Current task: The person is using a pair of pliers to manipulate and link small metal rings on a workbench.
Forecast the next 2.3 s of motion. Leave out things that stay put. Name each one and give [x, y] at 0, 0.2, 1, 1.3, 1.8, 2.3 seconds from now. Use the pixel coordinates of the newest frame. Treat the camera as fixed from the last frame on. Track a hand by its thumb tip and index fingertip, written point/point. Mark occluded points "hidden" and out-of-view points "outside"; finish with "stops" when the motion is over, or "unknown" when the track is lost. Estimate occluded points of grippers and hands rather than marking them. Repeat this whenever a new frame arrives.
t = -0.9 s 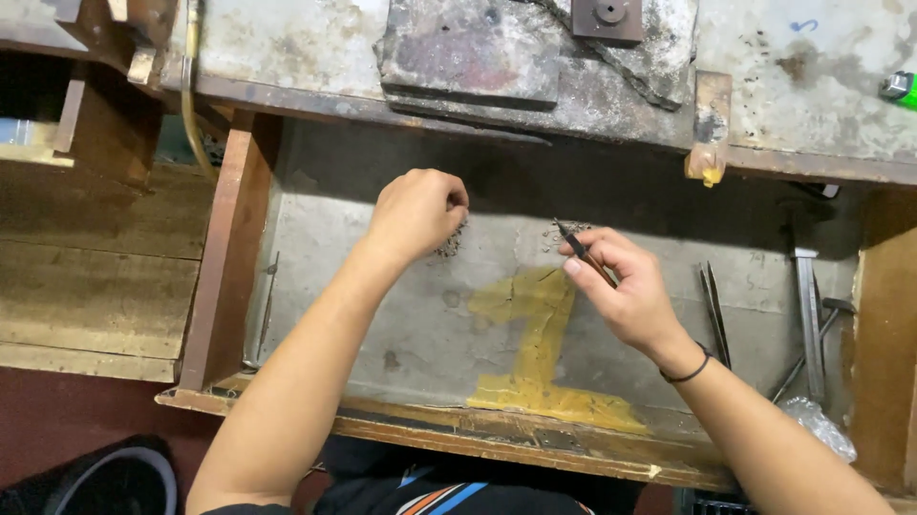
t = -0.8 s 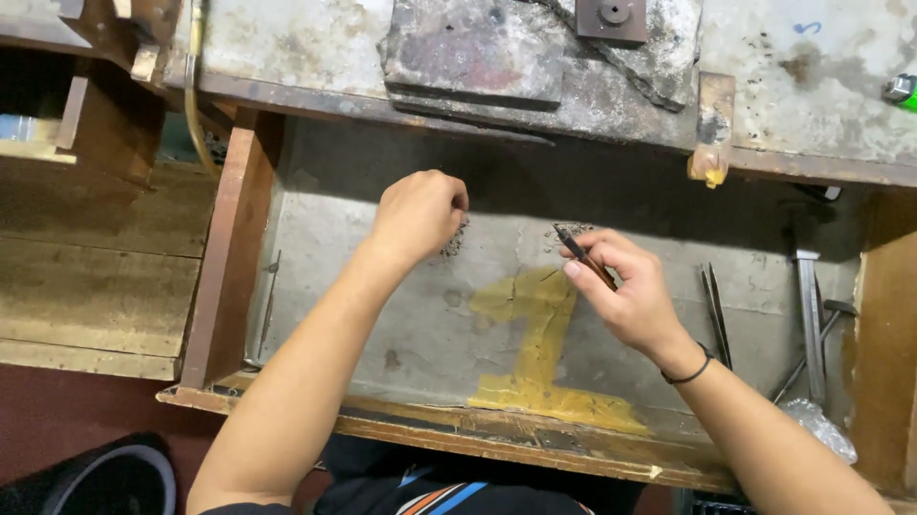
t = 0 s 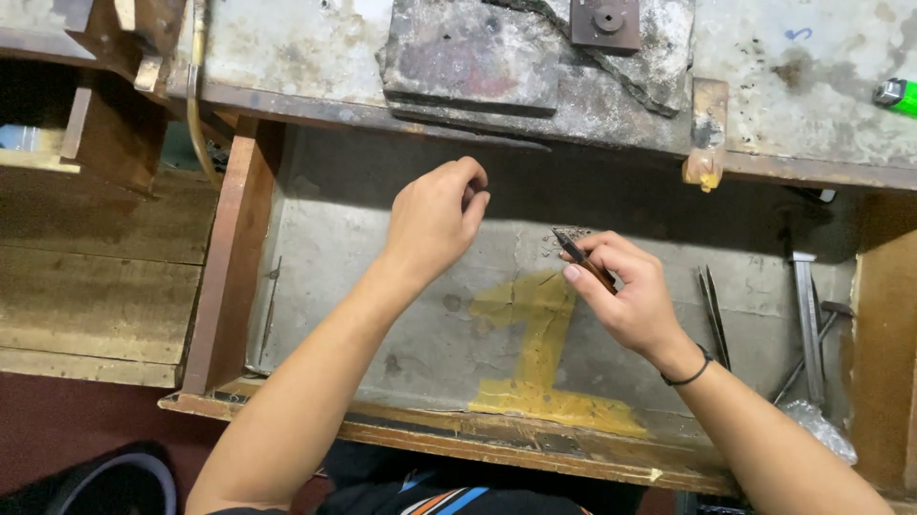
left hand: [479, 195]/[481, 187] [500, 195]/[506, 191] [546, 226]/[549, 215] [554, 234]/[556, 223] stops
right hand: [566, 265]/[598, 293] [567, 266]/[600, 296] [570, 260]/[592, 290] [575, 260]/[594, 293] [580, 258]/[597, 298] [584, 258]/[581, 288]

